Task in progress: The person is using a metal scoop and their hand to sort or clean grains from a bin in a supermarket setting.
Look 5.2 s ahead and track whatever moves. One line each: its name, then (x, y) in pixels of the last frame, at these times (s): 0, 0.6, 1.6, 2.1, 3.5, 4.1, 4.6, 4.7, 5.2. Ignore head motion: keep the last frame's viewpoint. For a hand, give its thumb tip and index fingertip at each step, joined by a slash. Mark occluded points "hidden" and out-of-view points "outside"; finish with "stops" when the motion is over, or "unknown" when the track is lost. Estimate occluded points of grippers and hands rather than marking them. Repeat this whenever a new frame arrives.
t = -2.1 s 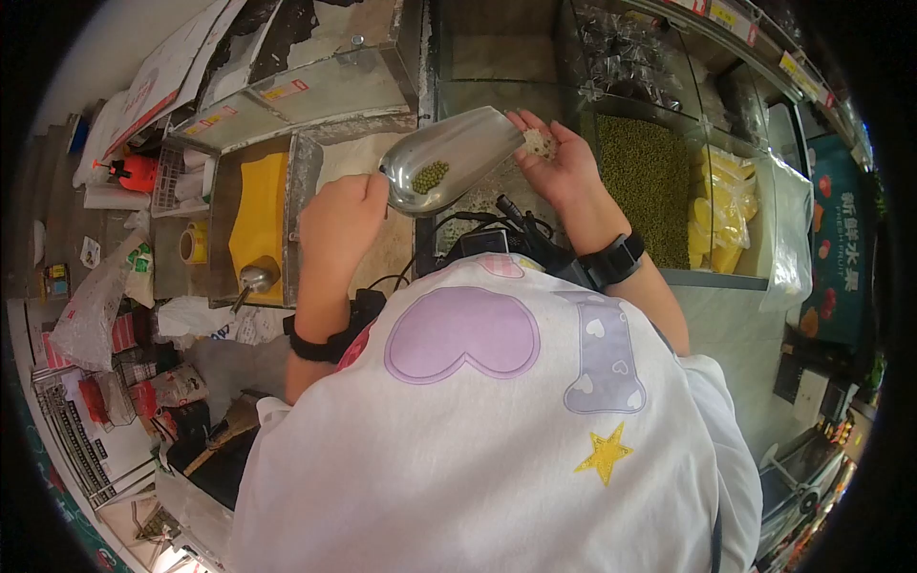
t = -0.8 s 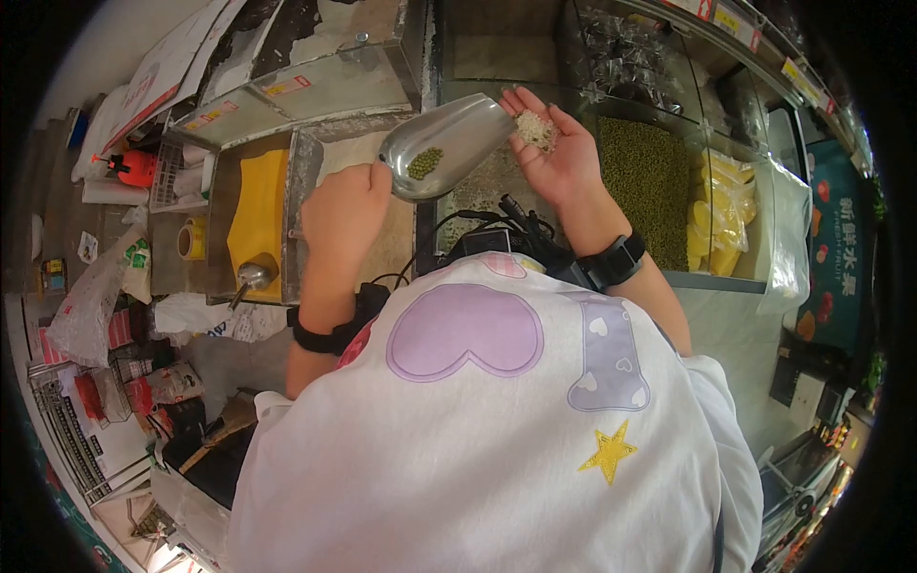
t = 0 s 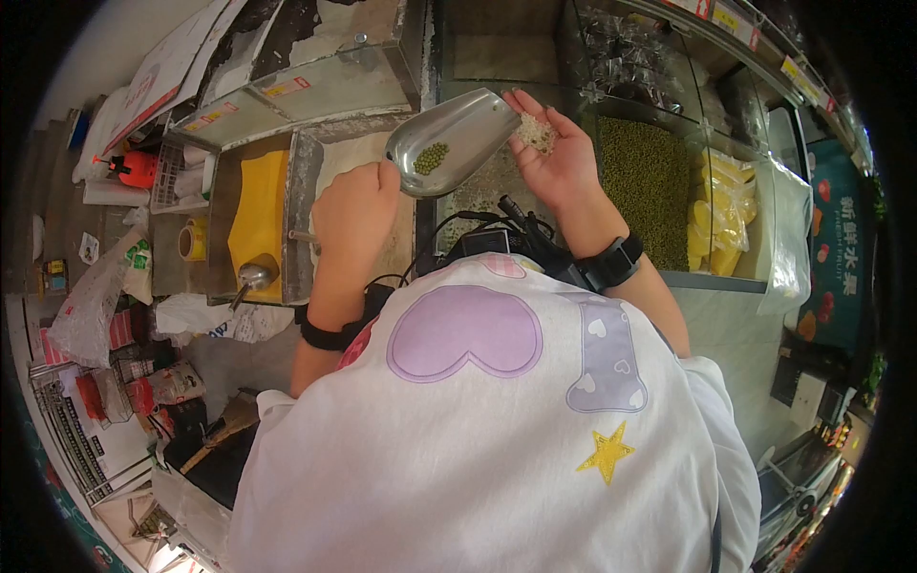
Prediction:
metal scoop: (451, 142) (450, 161) (462, 156) (477, 159) stops
small pile of green mung beans: (430, 158) (422, 181) (429, 171) (441, 170) (442, 169) stops
handful of white rice grains: (536, 133) (537, 142) (556, 132) (556, 130) hidden hidden hidden hidden hidden
left hand: (385, 159)/(378, 185) (371, 169)/(357, 197) (375, 167)/(373, 199) (400, 165)/(383, 190) (397, 164)/(383, 188) stops
right hand: (550, 108)/(517, 90) (546, 115)/(513, 101) (571, 96)/(537, 66) (563, 94)/(524, 66) unknown

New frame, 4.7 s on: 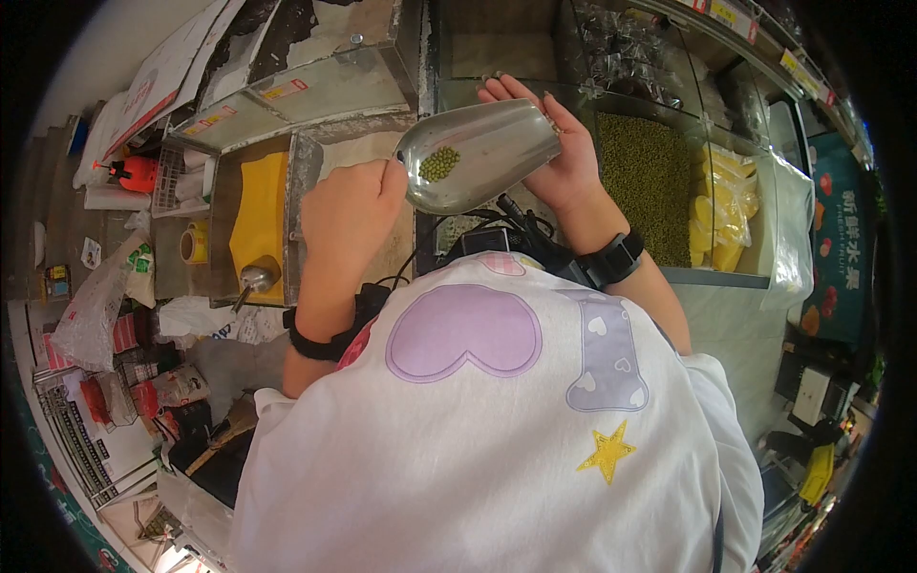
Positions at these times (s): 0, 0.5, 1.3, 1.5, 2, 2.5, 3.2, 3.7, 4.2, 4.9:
metal scoop: (477, 155) (478, 153) (478, 152) (481, 151) (460, 144) (458, 153) (459, 153) (459, 155) (461, 165) (463, 170)
small pile of green mung beans: (438, 163) (441, 163) (443, 162) (445, 161) (433, 162) (429, 169) (429, 168) (429, 171) (428, 177) (430, 181)
handful of white rice grains: hidden hidden hidden hidden (534, 143) (535, 128) (535, 129) (538, 129) (521, 122) (515, 121)

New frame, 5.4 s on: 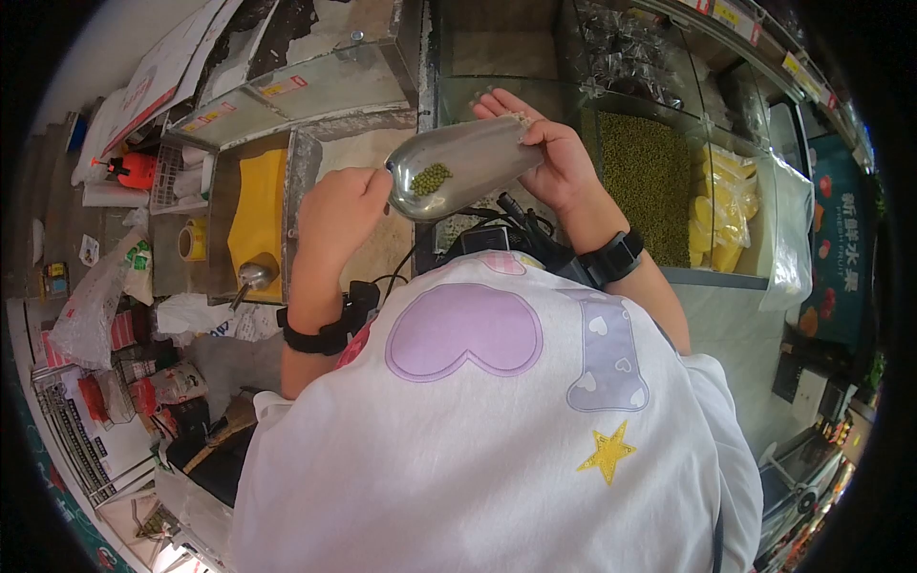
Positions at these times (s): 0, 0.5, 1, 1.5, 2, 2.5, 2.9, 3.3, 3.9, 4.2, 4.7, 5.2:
metal scoop: (463, 168) (467, 165) (469, 164) (474, 160) (481, 151) (469, 146) (459, 143) (459, 143) (462, 138) (456, 136) stops
small pile of green mung beans: (430, 179) (432, 174) (434, 170) (439, 163) (453, 167) (433, 166) (422, 167) (421, 166) (426, 159) (421, 159) stops
handful of white rice grains: (520, 120) (529, 118) hidden hidden hidden (554, 137) (550, 131) (552, 127) (550, 122) (549, 125) (561, 130) (559, 127)
left hand: (382, 173)/(377, 194) (390, 167)/(372, 190) (388, 165)/(379, 183) (397, 162)/(381, 178) (406, 164)/(397, 185) (392, 161)/(386, 184) (384, 161)/(380, 185) (386, 160)/(381, 184) (391, 154)/(387, 180) unknown
right hand: (527, 134)/(492, 90) (560, 93)/(508, 77) unknown

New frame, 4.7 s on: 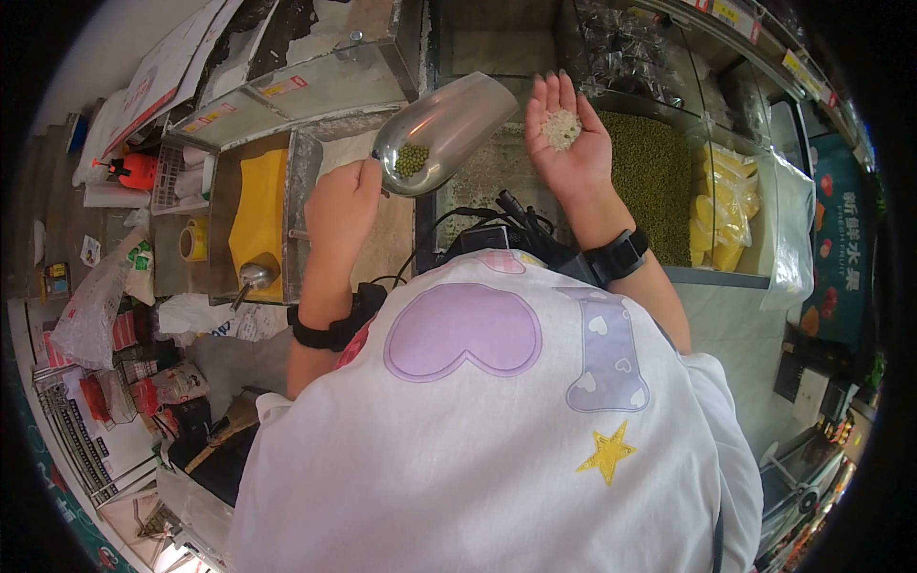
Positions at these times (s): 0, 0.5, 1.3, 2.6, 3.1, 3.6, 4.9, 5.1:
handful of white rice grains: (560, 129) (558, 126) (555, 127) (544, 136) (547, 128) (548, 126) (542, 137) (540, 130)
right hand: (586, 99)/(570, 79) (581, 92)/(545, 59) (576, 91)/(541, 60) (560, 104)/(526, 90) (565, 97)/(529, 70) (566, 97)/(528, 70) (553, 114)/(525, 101) (554, 106)/(520, 88)

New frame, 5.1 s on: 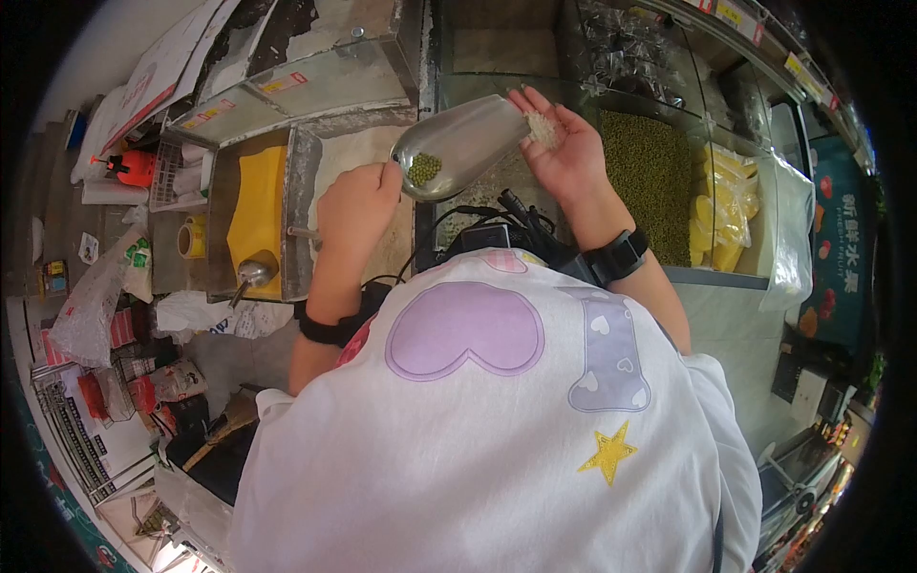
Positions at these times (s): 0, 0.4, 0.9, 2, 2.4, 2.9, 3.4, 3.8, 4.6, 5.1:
metal scoop: (457, 146) (459, 145) (457, 144) (452, 147) (451, 148) (447, 147) (449, 148) (452, 152) (462, 162) (462, 165)
right hand: (557, 105)/(523, 87) (560, 100)/(524, 80) (561, 98)/(522, 78) (558, 98)/(519, 80) (555, 115)/(527, 109) (559, 116)/(531, 112) (556, 114)/(523, 114) (543, 106)/(510, 112) (493, 151)/(488, 125) (500, 150)/(493, 127)

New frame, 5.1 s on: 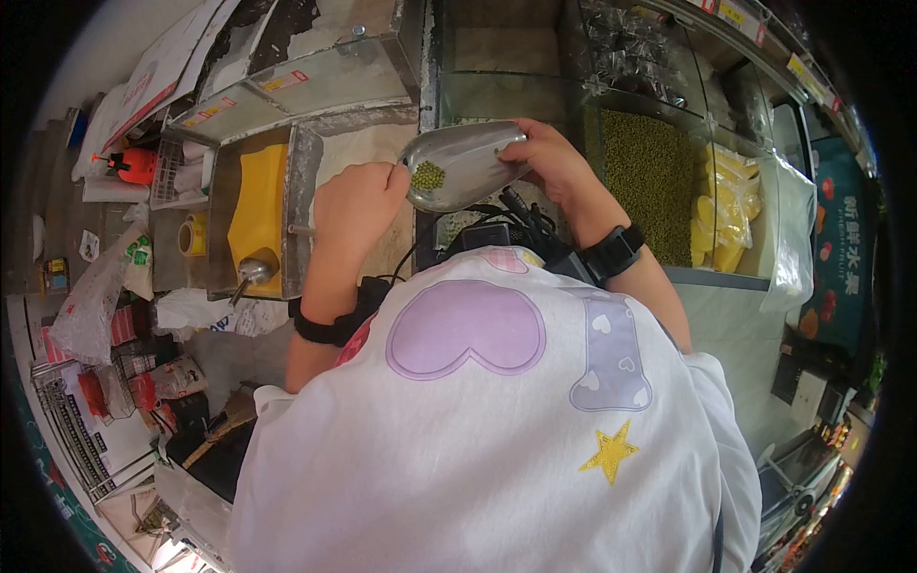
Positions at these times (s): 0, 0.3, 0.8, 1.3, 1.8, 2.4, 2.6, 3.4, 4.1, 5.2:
metal scoop: (463, 163) (459, 164) (455, 162) (453, 162) (476, 146) (494, 127) (492, 125) (425, 147) (441, 147) (625, 184)
small pile of green mung beans: (427, 176) (421, 177) (417, 178) (414, 178) (433, 156) (525, 141) (556, 142) hidden hidden hidden
left hand: (400, 165)/(384, 185) (393, 166)/(380, 187) (389, 166)/(378, 187) (385, 166)/(371, 188) (402, 146)/(392, 167) (426, 95)/(395, 111) (424, 94)/(392, 107) (364, 141)/(347, 164) (393, 147)/(370, 154) (599, 190)/(575, 181)
right hand: (501, 148)/(494, 125) (512, 141)/(497, 123) (502, 136)/(514, 111) (513, 125)/(520, 114) (549, 103)/(515, 96) (559, 110)/(527, 99) (561, 108)/(542, 97) (710, 172)/(678, 156) (732, 182)/(717, 172) (710, 163)/(700, 161)

